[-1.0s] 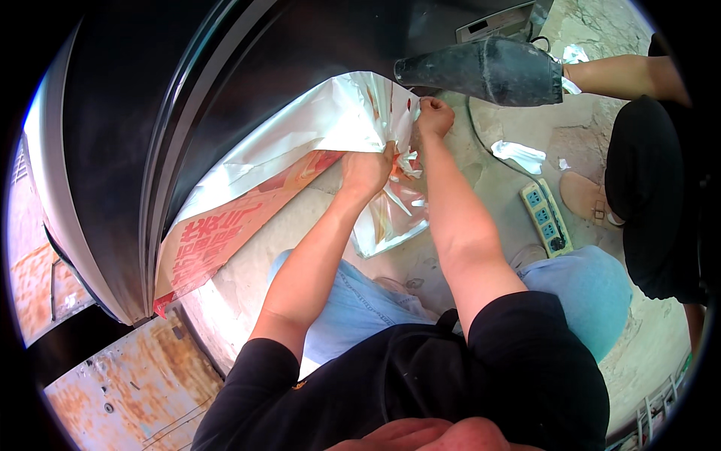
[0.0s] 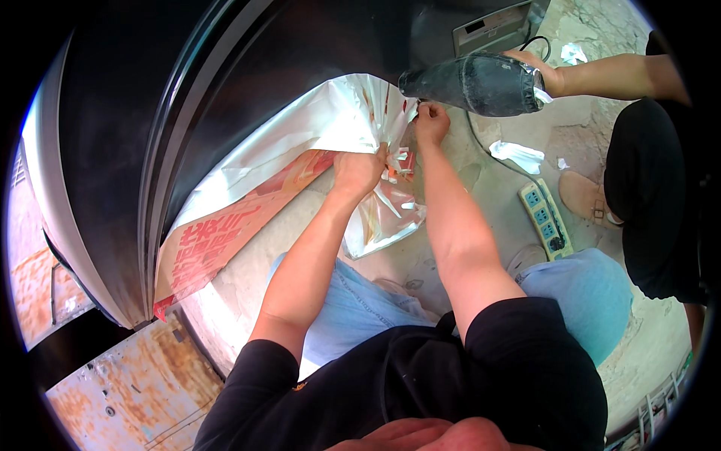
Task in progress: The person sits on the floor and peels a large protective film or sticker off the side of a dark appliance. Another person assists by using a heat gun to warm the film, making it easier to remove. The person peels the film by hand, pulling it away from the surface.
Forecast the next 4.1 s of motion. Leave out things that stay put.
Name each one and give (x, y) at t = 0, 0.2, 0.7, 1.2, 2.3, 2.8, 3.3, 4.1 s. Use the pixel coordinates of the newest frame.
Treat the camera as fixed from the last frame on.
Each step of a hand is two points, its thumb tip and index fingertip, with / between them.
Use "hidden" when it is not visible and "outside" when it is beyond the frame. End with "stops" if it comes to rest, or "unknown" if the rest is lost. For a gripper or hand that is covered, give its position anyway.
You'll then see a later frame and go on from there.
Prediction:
right hand: (419, 103)/(419, 104) (419, 103)/(418, 102) (414, 104)/(413, 106) (418, 106)/(406, 109) (433, 90)/(426, 101) (409, 97)/(409, 92) (409, 99)/(408, 94) (405, 93)/(408, 93)

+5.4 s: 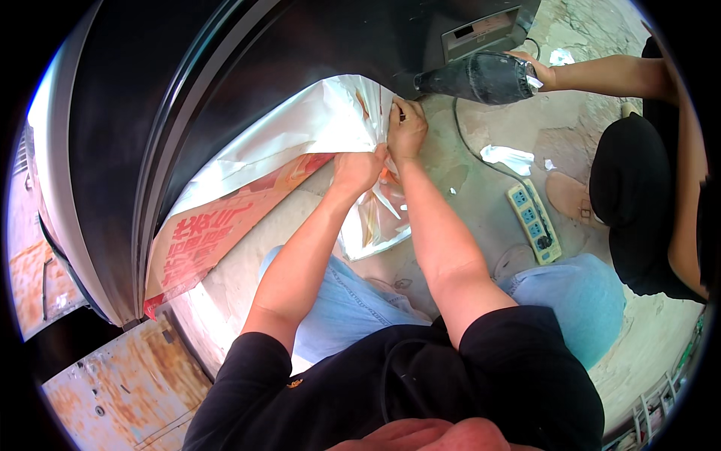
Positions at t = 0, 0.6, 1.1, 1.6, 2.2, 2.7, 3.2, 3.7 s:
right hand: (397, 106)/(397, 99) (394, 110)/(394, 97) (395, 115)/(395, 100) (395, 120)/(393, 103) (394, 122)/(392, 103) (392, 123)/(392, 106) (393, 117)/(398, 111) (377, 109)/(389, 110)

